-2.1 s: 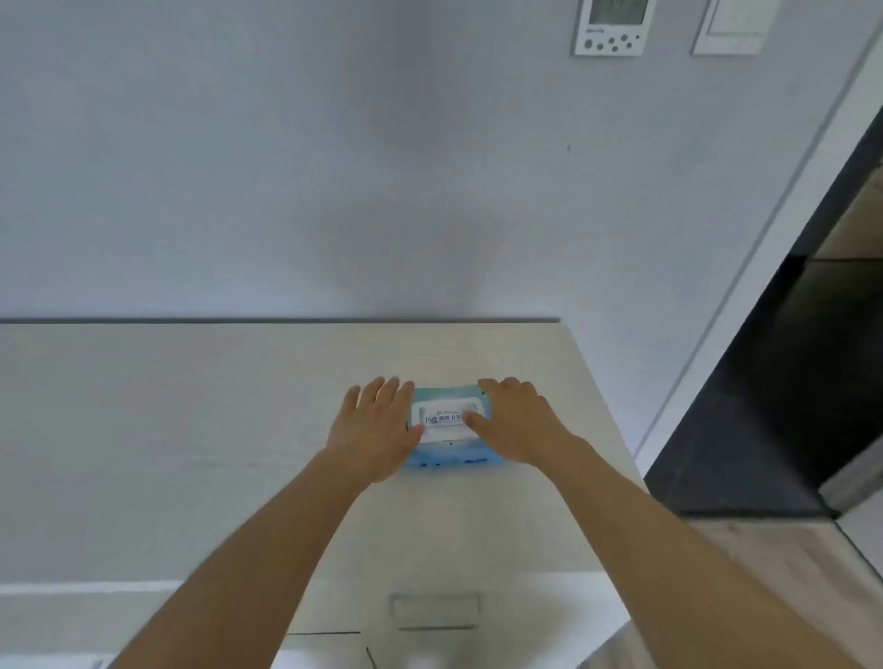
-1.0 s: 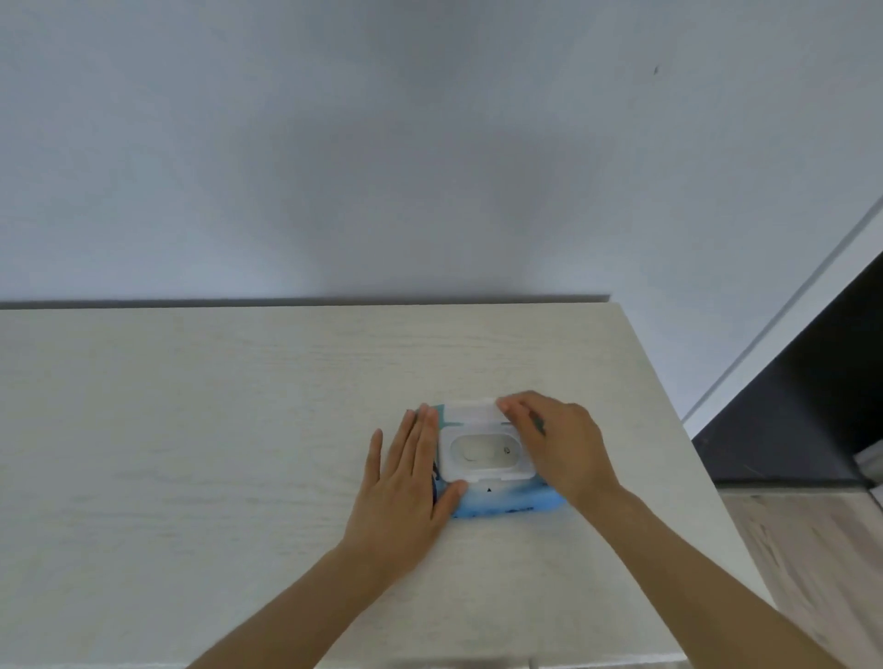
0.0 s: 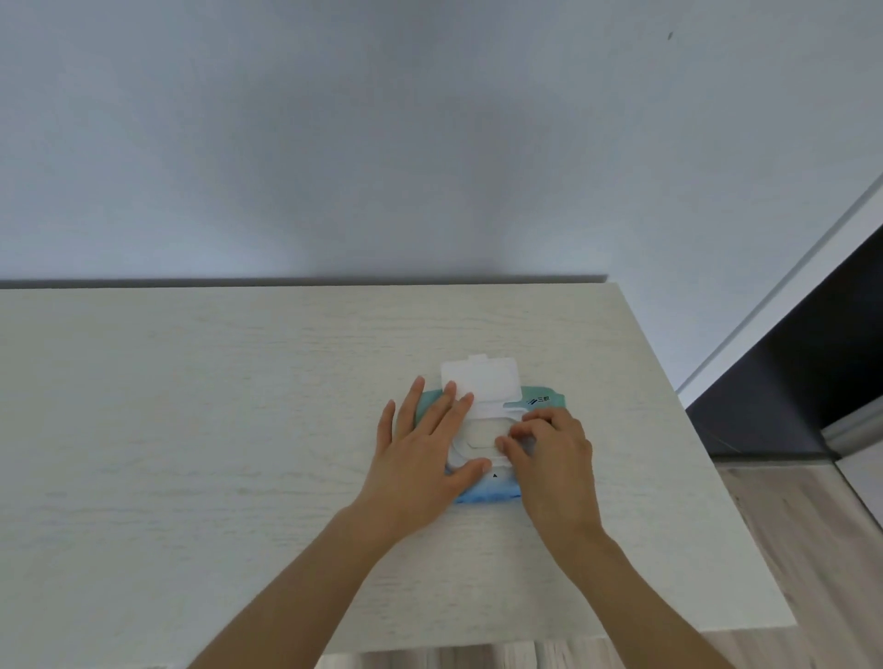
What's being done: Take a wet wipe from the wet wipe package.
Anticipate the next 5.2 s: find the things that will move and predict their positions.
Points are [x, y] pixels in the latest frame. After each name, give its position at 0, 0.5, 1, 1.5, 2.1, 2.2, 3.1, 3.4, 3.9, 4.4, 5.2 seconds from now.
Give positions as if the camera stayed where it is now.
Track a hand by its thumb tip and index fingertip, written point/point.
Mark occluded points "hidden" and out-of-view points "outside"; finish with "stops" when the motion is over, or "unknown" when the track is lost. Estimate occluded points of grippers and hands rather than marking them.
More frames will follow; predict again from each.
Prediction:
white wet wipe: hidden hidden hidden hidden hidden [485, 432] [495, 419] [491, 425] [542, 409] [554, 424] [565, 431]
left hand: [486, 454]/[464, 381] [499, 452]/[459, 370] [470, 448]/[464, 395] [472, 453]/[465, 398] [476, 456]/[466, 399] [477, 456]/[466, 398] [481, 456]/[468, 407] [480, 455]/[467, 404] [502, 450]/[478, 369] [511, 445]/[504, 383] [503, 479]/[494, 456]
right hand: [503, 433]/[510, 429] [494, 413]/[495, 419] [489, 431]/[486, 425] [493, 453]/[492, 451] [476, 428]/[482, 433] [484, 415]/[488, 426] [516, 397]/[507, 388] [490, 431]/[486, 411] [573, 392]/[566, 391] [582, 401]/[572, 407] [605, 404]/[601, 398]

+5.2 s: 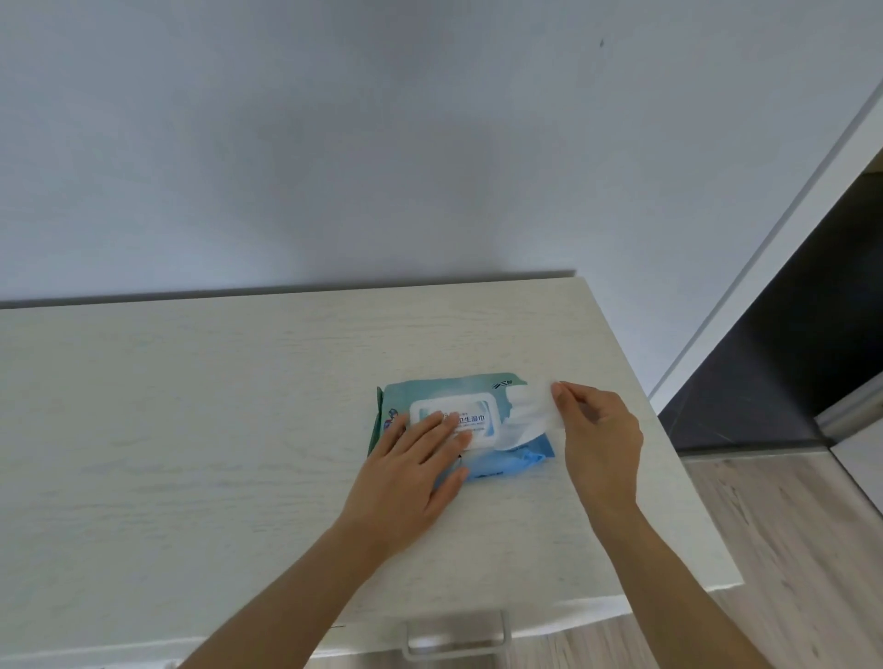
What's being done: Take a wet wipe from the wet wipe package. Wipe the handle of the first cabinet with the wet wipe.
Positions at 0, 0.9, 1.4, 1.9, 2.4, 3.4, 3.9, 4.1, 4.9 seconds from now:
blue wet wipe package with white flip lid: [459, 426] [454, 398] stops
white wet wipe: [527, 414] [478, 503] [464, 499] [459, 504] [460, 526] [471, 506] [443, 514] [440, 525] [492, 664]
left hand: [464, 458]/[462, 441] [467, 526]/[475, 498] [456, 520]/[440, 509] [442, 498]/[444, 478] [464, 527]/[433, 499] [463, 534]/[458, 494] [453, 536]/[438, 479] [432, 550]/[414, 495] outside/[360, 626]
right hand: [562, 386]/[560, 382] [489, 488]/[507, 449] [479, 513]/[466, 475] [463, 499]/[480, 490] [466, 529]/[457, 510] [472, 491]/[473, 472] [462, 524]/[460, 488] [463, 524]/[457, 506] [496, 652]/[473, 632]

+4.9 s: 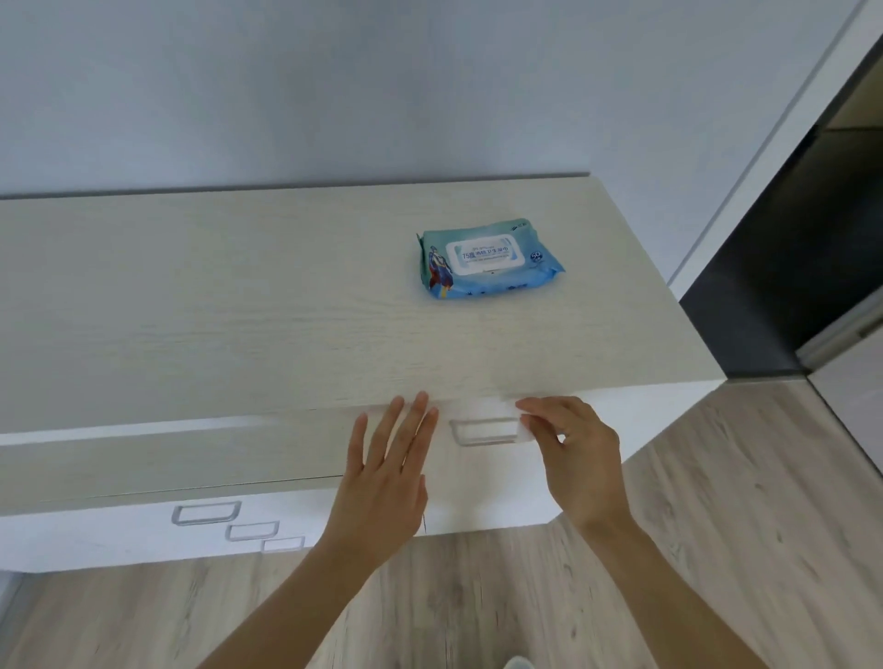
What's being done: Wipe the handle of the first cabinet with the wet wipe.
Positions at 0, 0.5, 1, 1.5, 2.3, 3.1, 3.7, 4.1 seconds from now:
white wet wipe: [530, 425] [558, 424] [540, 440] [533, 444] [530, 441] [509, 441] [513, 438] [497, 446]
left hand: [410, 477]/[424, 406] [472, 428]/[431, 385] [484, 430]/[430, 382] [484, 428]/[430, 379] [483, 427]/[431, 378] [482, 428]/[432, 380] [476, 429]/[434, 394] [476, 427]/[434, 396]
right hand: [532, 418]/[514, 404] [556, 420]/[549, 408] [547, 436]/[551, 430] [536, 442]/[542, 439] [539, 443]/[547, 435] [518, 444]/[521, 442] [518, 442]/[524, 435] [507, 449]/[513, 437]

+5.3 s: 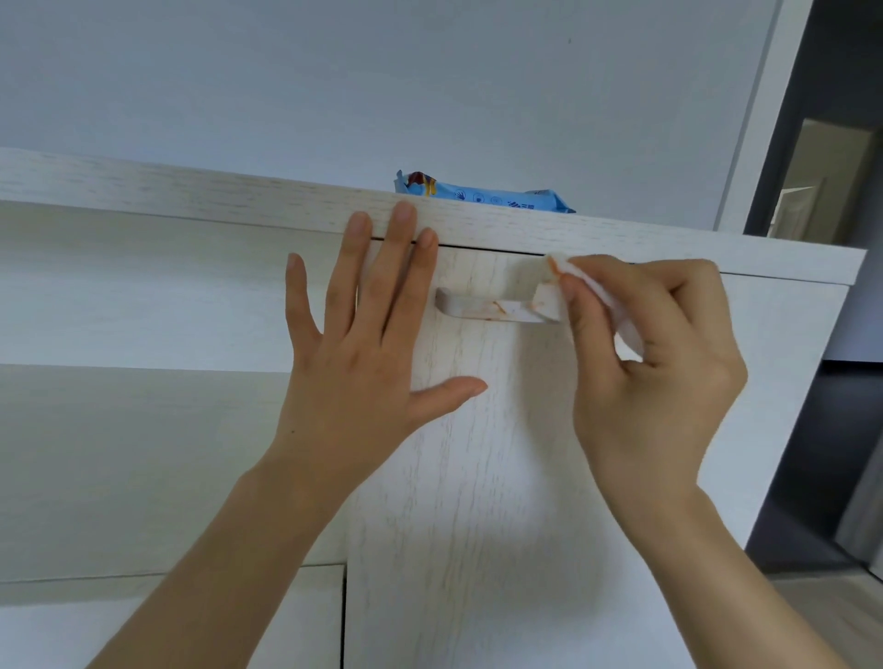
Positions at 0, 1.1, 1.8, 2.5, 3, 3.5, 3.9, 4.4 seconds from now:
white wet wipe: [560, 291] [508, 312] [508, 316] [489, 312] [473, 314] [463, 304] [482, 320] [601, 319]
left hand: [478, 364]/[410, 229] [480, 357]/[410, 229] [478, 364]/[413, 230] [465, 375]/[405, 231] [467, 372]/[401, 225] [465, 364]/[400, 225] [462, 360]/[400, 230] [462, 374]/[396, 225]
right hand: [577, 278]/[580, 251] [523, 323]/[525, 276] [524, 329]/[524, 279] [494, 303]/[495, 271] [486, 291]/[479, 278] [445, 277]/[452, 272] [458, 290]/[456, 282] [627, 290]/[615, 275]

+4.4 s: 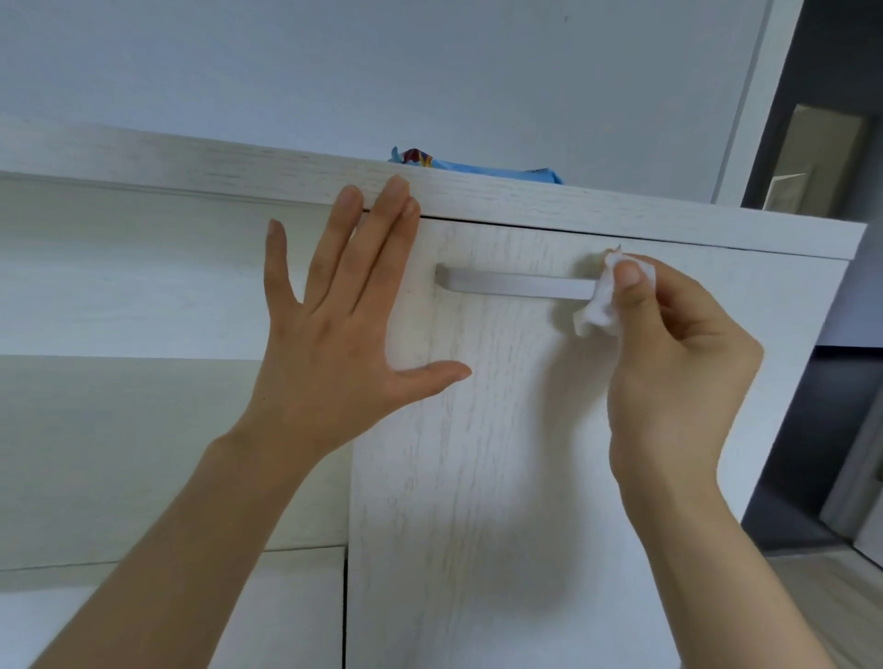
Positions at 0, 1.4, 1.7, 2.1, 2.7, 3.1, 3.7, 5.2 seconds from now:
white wet wipe: [604, 294] outside outside outside outside outside outside outside
left hand: [463, 353]/[394, 199] outside outside outside outside outside outside outside
right hand: [632, 264]/[619, 248] outside outside outside outside outside outside outside

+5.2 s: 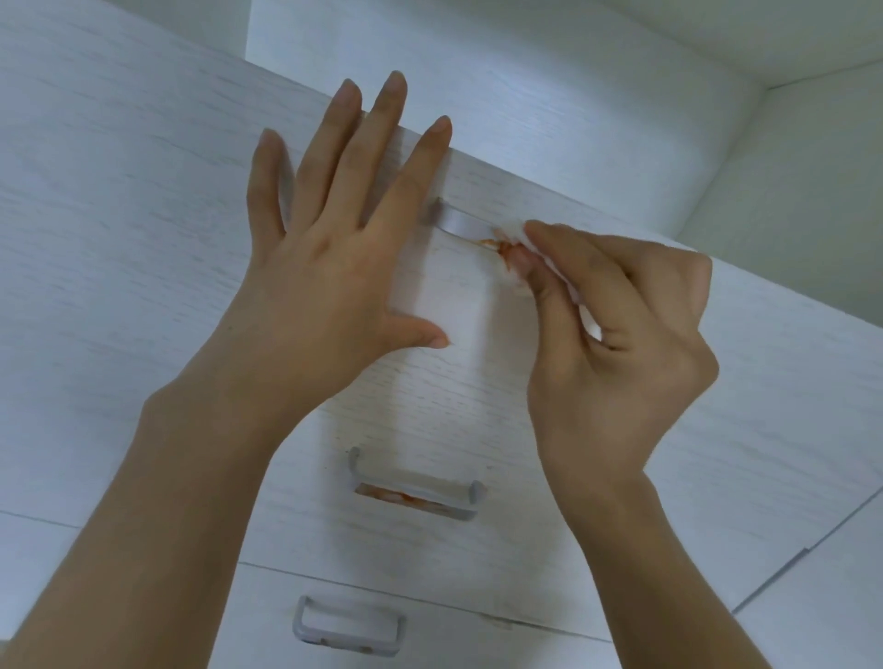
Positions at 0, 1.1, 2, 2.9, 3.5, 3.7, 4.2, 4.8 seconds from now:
white wet wipe: [519, 261] [504, 246] [497, 248] [472, 235] [432, 219] [436, 217] [472, 217] [533, 261]
left hand: [448, 349]/[425, 125] [444, 345]/[425, 127] [444, 345]/[426, 127] [445, 342]/[421, 122] [456, 328]/[405, 116] [454, 324]/[401, 124] [454, 320]/[398, 127] [441, 331]/[381, 127]
right hand: [545, 248]/[550, 230] [512, 233]/[527, 198] [495, 244]/[509, 207] [498, 231]/[496, 201] [452, 204]/[450, 183] [448, 200]/[444, 183] [440, 186]/[432, 182] [543, 235]/[541, 224]

